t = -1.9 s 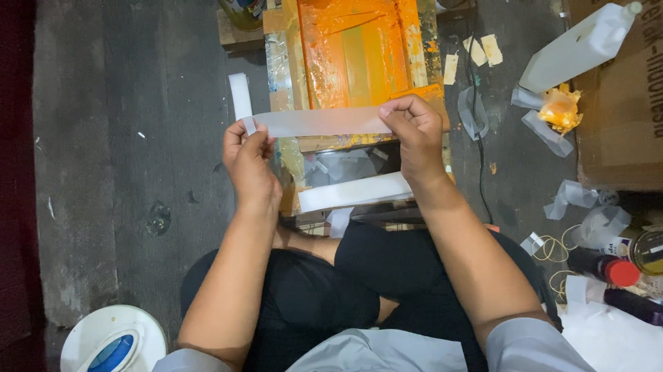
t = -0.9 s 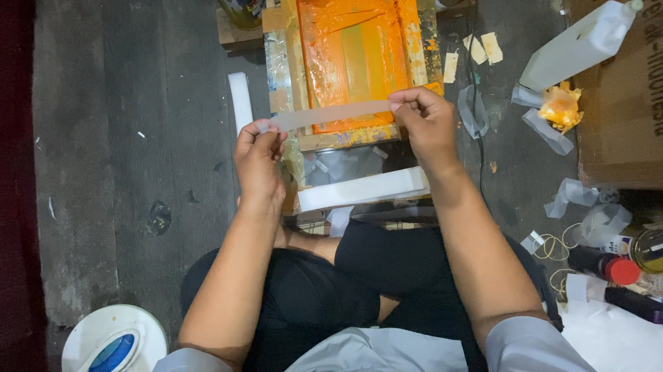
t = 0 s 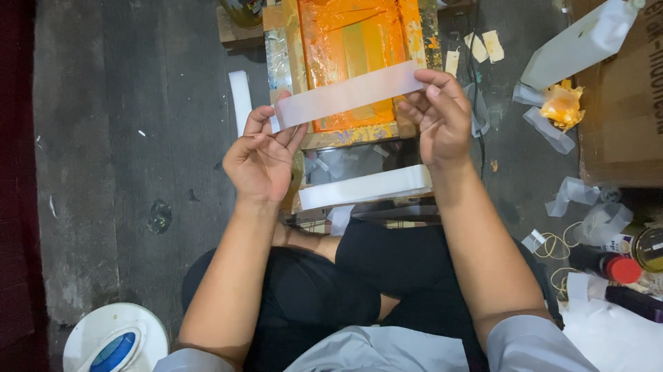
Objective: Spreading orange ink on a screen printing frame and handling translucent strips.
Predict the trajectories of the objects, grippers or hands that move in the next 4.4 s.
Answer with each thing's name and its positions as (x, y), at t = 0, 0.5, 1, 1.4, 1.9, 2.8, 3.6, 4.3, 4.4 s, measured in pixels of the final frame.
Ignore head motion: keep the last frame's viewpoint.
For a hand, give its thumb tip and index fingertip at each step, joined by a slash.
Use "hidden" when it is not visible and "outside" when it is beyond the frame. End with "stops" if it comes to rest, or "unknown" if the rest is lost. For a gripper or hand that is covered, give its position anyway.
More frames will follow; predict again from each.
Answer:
translucent plastic strip: (347, 95) (351, 93) (365, 93) (379, 104) (382, 112) (355, 122) (364, 122) (373, 118) (374, 119)
left hand: (262, 138)/(267, 110) (271, 137)/(275, 90) (272, 126)/(310, 104) (305, 132)/(349, 126) (333, 143)/(370, 143) (337, 141)/(362, 144) (338, 143)/(360, 155) (349, 155)/(365, 163) (350, 157)/(365, 164)
right hand: (432, 89)/(420, 74) (433, 92)/(433, 57) (457, 87)/(420, 59) (460, 86)/(423, 53) (451, 88)/(417, 56) (350, 159)/(343, 128) (350, 148)/(346, 147) (366, 117)/(362, 131) (369, 114)/(364, 125)

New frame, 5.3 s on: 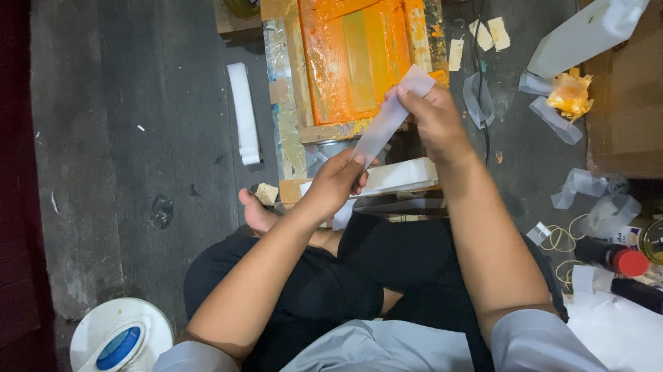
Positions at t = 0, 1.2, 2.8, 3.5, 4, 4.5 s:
translucent plastic strip: (388, 120) (395, 125) outside (172, 81) (198, 92) (221, 98)
left hand: (358, 157)/(376, 164) (361, 160)/(375, 168) (167, 136)/(165, 123) (258, 124)/(256, 124) stops
right hand: (403, 88)/(391, 95) (426, 77)/(409, 86) (184, 38)/(179, 27) (234, 43)/(241, 40) unknown

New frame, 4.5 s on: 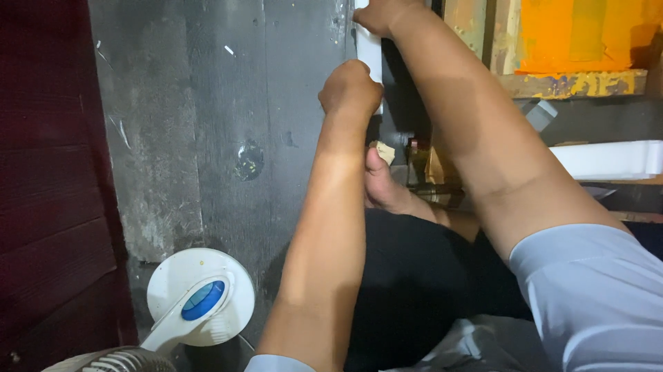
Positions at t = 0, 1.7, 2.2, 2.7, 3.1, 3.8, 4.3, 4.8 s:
translucent plastic strip: (369, 50) (366, 56) (371, 52) (401, 51) (401, 51) hidden hidden hidden
left hand: (370, 90)/(365, 84) (376, 91)/(354, 68) (383, 92)/(341, 43) (417, 59)/outside (504, 111)/(459, 34) (512, 187)/(521, 149) (498, 182)/(508, 139) (504, 189)/(512, 148)

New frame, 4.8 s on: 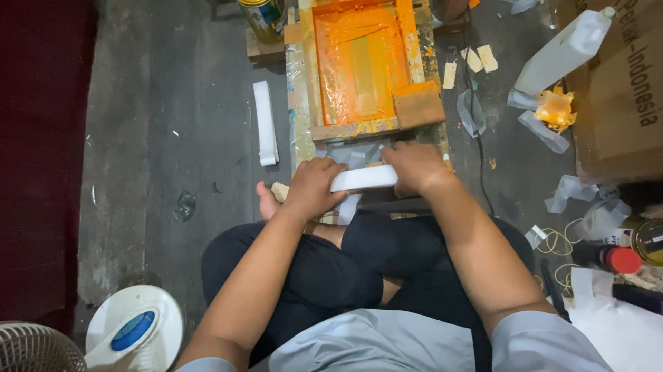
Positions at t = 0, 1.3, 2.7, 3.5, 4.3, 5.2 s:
translucent plastic strip: hidden (368, 171) (359, 102) (372, 116) (394, 130) (383, 127)
left hand: (347, 195)/(346, 168) (345, 184)/(344, 163) (347, 167)/(340, 126) (351, 170)/(353, 131) (357, 179)/(367, 152) (359, 174)/(363, 150)
right hand: (404, 186)/(387, 157) (398, 173)/(384, 154) (355, 146)/(361, 142) (372, 140)/(379, 133) (429, 97)/(430, 100) (367, 159)/(366, 147)

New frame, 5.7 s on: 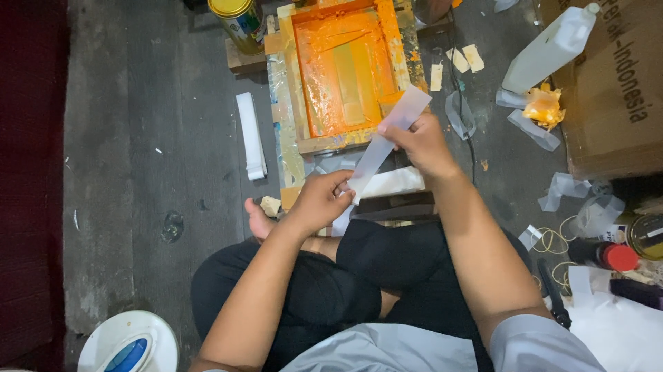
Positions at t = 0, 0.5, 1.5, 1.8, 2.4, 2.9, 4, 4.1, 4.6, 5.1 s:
translucent plastic strip: (383, 143) (387, 146) (387, 140) (382, 136) (379, 136) (387, 128) (388, 134) (388, 133) (388, 136) (389, 142)
left hand: (350, 194)/(356, 177) (347, 194)/(357, 181) (352, 181)/(350, 171) (346, 176)/(339, 168) (341, 169)/(337, 164) (341, 171)/(336, 165) (344, 174)/(339, 168) stops
right hand: (382, 131)/(385, 132) (413, 101)/(412, 107) (412, 111)/(410, 81) (383, 130)/(378, 117) (344, 180)/(338, 154) (368, 151)/(367, 150) (421, 98)/(418, 103) (421, 98)/(418, 102) (433, 95)/(428, 99) (433, 95)/(423, 91)

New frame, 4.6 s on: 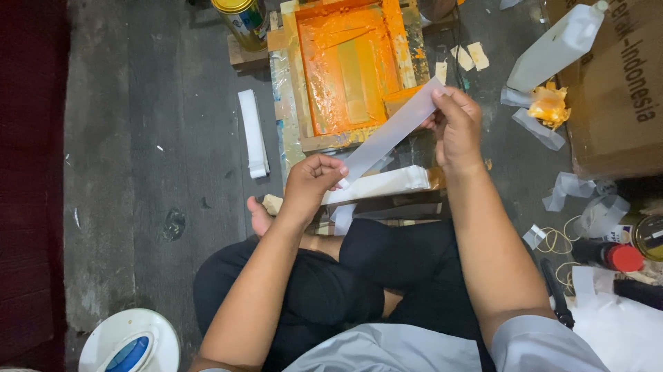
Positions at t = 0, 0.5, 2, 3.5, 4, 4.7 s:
translucent plastic strip: (391, 132) (391, 139) (390, 125) (387, 145) (385, 148) (382, 152)
left hand: (348, 171)/(342, 166) (347, 172)/(343, 166) (348, 174)/(342, 162) (349, 184)/(348, 171) stops
right hand: (437, 91)/(431, 95) (436, 91)/(426, 87) (358, 139)/(360, 131) (423, 85)/(423, 81) (417, 88)/(414, 85) (419, 89)/(417, 73)

